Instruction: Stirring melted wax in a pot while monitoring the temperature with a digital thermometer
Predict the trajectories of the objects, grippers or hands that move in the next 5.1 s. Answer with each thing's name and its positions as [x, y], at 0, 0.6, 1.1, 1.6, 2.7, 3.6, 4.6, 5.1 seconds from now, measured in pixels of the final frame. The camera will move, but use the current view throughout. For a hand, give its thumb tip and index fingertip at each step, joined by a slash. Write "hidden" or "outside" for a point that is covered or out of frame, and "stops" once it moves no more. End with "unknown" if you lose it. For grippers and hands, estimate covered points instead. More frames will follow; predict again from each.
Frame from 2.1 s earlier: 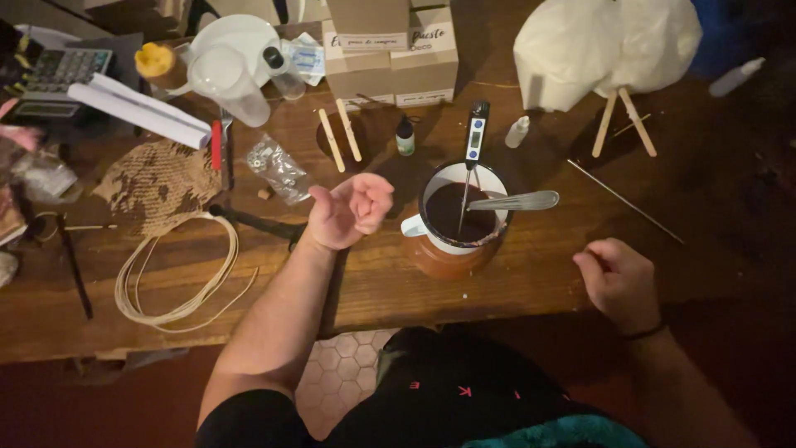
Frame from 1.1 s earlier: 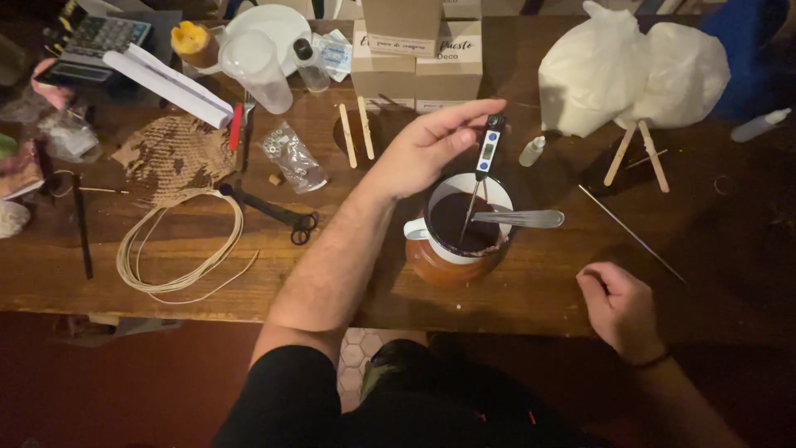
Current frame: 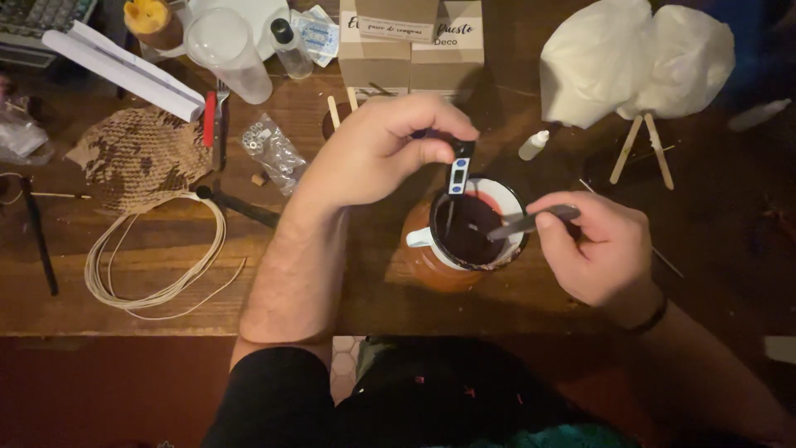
digital probe thermometer: [458, 182] [445, 171] [433, 153] [443, 156] [460, 173] [465, 188] stops
metal spoon: [522, 224] [514, 204] [547, 212] [604, 199] [505, 254] [520, 218] [521, 211] [510, 201]
left hand: [457, 151]/[469, 134] [437, 141]/[456, 126] [413, 118]/[430, 98] [429, 116]/[443, 96] [466, 141]/[480, 122] [468, 157]/[481, 137] stops
right hand: [547, 211]/[535, 208] [541, 188]/[526, 195] [608, 200]/[595, 198] [683, 195]/[666, 188] [524, 246]/[517, 243] [543, 214]/[537, 206] [545, 204]/[531, 203] [538, 193]/[524, 192]

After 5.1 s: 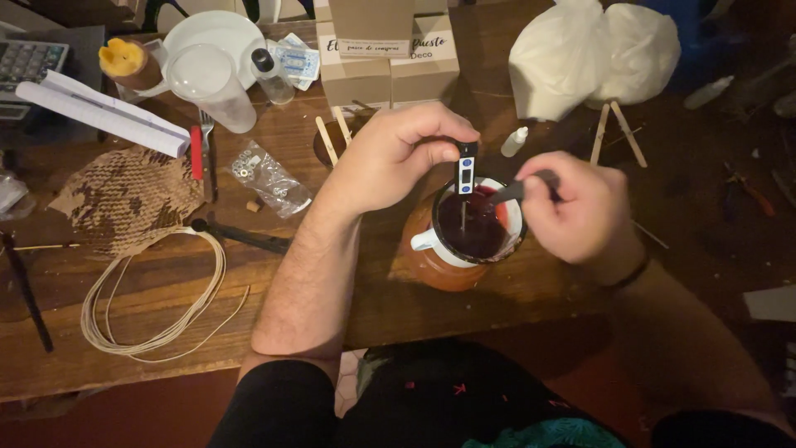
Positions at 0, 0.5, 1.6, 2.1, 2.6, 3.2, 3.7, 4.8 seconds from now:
metal spoon: [509, 193] [502, 195] [517, 200] [502, 195] [494, 214] [516, 199] [494, 201] [512, 192]
right hand: [534, 183]/[521, 183] [528, 187]/[515, 187] [532, 187]/[520, 190] [527, 186]/[511, 185] [519, 193]/[502, 192] [531, 191]/[515, 188] [520, 191]/[505, 186] [532, 182]/[515, 183]

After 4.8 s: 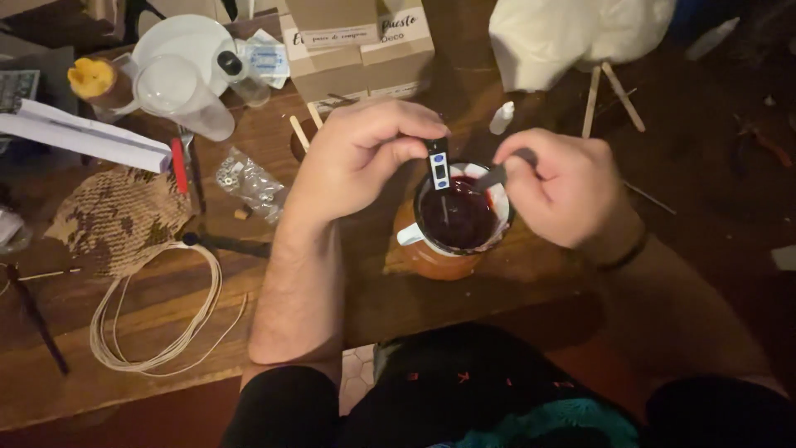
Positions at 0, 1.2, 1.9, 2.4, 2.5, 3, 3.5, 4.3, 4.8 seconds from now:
metal spoon: [493, 177] [476, 181] [501, 180] [483, 175] [478, 190] [490, 200] [498, 200] [499, 199] [504, 185]

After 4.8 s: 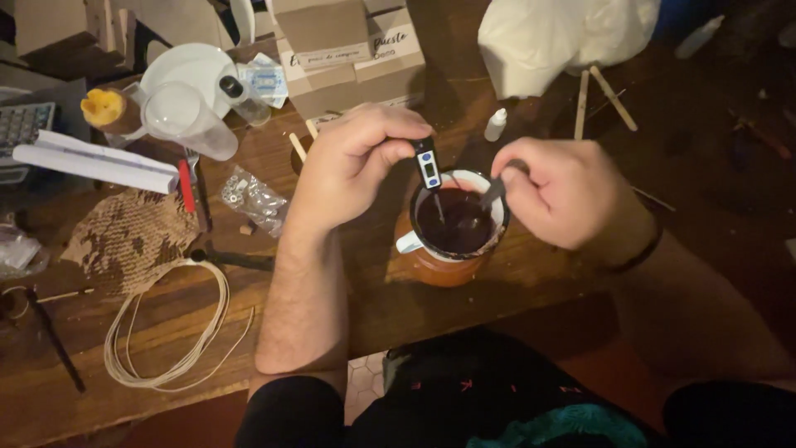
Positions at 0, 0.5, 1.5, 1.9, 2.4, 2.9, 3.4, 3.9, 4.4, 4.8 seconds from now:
digital probe thermometer: [430, 175] [430, 178] [422, 172] [417, 165] [423, 167] [425, 177] [425, 177] [426, 183] stops
metal spoon: [494, 190] [483, 183] [487, 237] [514, 219] [480, 189] [478, 189] [473, 200] [485, 195] [486, 203] [488, 201]
left hand: [414, 146]/[427, 133] [415, 147]/[423, 137] [415, 137]/[411, 124] [409, 134]/[407, 120] [405, 135]/[413, 122] [410, 141]/[419, 132] stops
right hand: [503, 176]/[489, 176] [505, 170]/[490, 174] [540, 221]/[522, 227] [551, 204]/[534, 207] [506, 176]/[492, 177] [506, 175]/[493, 178] [502, 179]/[486, 182] [510, 181]/[506, 175] [522, 179]/[508, 165] [529, 171]/[510, 159]

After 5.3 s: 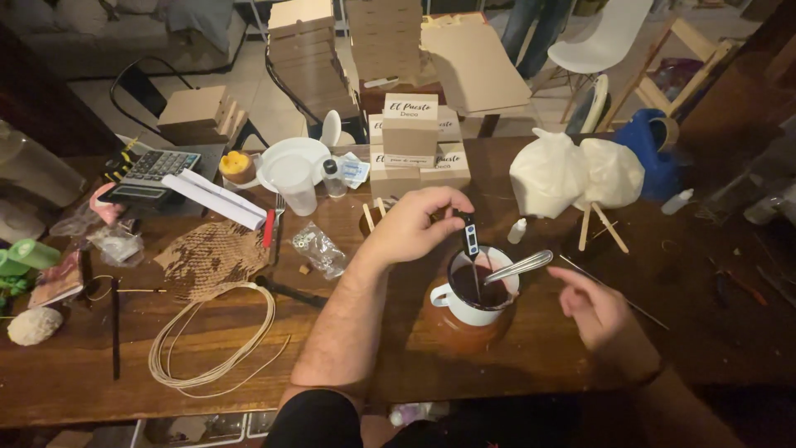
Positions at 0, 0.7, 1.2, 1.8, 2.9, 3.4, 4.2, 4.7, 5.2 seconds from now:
right hand: [576, 301]/[555, 278] [632, 352]/[610, 313] [638, 335]/[609, 318] [634, 342]/[612, 362] [634, 336]/[609, 359] [639, 336]/[609, 359] [625, 341]/[612, 361] [629, 344]/[609, 361] [638, 341]/[618, 334]

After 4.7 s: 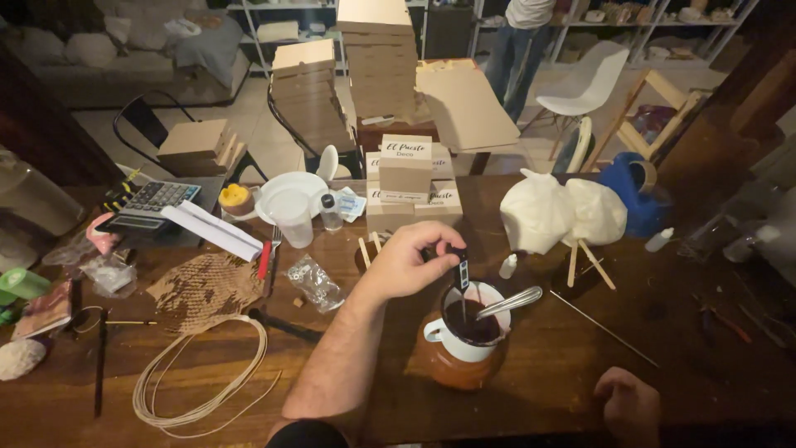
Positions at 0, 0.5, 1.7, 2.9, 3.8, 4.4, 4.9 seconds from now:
right hand: [618, 378]/[599, 395] [626, 375]/[606, 367] [594, 385]/[580, 381] [620, 374]/[595, 374] [626, 381]/[600, 399] stops

